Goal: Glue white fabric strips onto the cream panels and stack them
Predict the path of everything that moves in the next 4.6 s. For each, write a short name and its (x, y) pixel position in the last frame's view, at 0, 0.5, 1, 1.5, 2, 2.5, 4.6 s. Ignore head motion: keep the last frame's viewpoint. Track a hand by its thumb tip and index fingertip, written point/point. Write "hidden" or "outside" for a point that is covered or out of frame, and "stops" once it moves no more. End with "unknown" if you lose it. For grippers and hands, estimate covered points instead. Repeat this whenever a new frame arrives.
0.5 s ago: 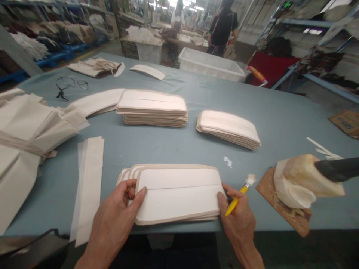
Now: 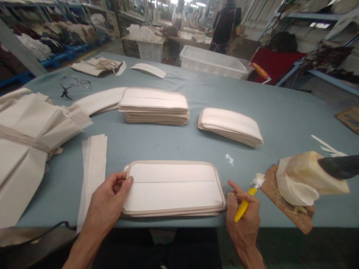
yellow-handled glue brush: (249, 198) (232, 197) (214, 196) (162, 181) (158, 174) (163, 181) (237, 191)
left hand: (134, 176)/(129, 179) (112, 197)/(115, 194) (116, 219)/(116, 210) (130, 207)/(133, 203) stops

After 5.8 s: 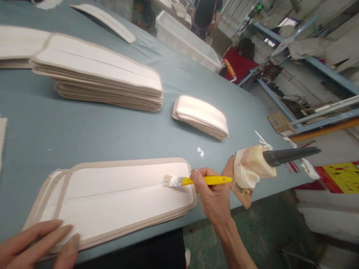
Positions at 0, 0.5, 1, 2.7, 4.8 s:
yellow-handled glue brush: (196, 181) (214, 177) (216, 195) (194, 210) hidden
right hand: (193, 169)/(195, 186) (213, 166)/(212, 179) (209, 180)/(206, 196) (181, 197)/(181, 209) unknown

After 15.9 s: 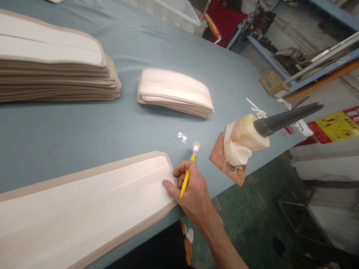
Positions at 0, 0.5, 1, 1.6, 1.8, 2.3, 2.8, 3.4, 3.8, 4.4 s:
yellow-handled glue brush: (190, 169) (193, 172) (193, 173) stops
white fabric strip: (98, 211) (121, 204) (106, 219) (108, 215) stops

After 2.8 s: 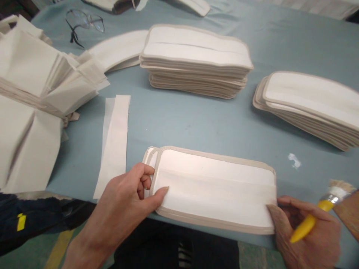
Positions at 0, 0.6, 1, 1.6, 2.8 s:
left hand: (161, 185)/(152, 179) (162, 186)/(151, 181) (156, 179)/(151, 182) (157, 181)/(151, 182) (155, 178)/(151, 180)

